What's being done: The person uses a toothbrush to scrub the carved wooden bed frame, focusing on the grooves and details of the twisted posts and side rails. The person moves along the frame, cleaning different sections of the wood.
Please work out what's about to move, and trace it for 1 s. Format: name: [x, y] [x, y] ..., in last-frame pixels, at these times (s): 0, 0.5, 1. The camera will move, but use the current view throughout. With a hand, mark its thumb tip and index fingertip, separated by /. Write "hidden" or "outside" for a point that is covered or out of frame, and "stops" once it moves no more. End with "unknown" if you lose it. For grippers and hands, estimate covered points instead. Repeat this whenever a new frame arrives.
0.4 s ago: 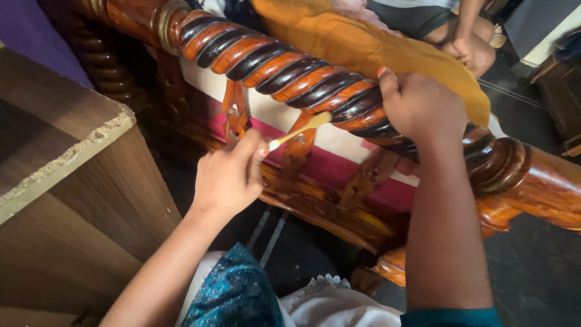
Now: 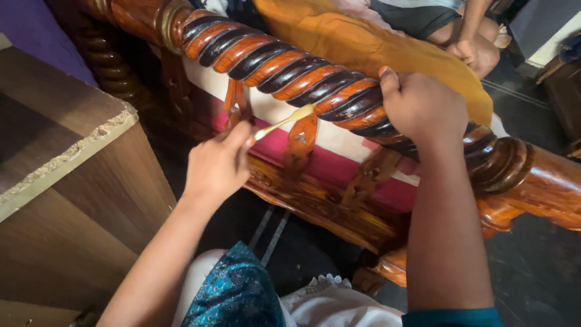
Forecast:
yellow toothbrush: [283, 122] [294, 115] [289, 124]
left hand: [244, 145]/[248, 138] [257, 139]/[258, 133] [257, 150]/[257, 145]

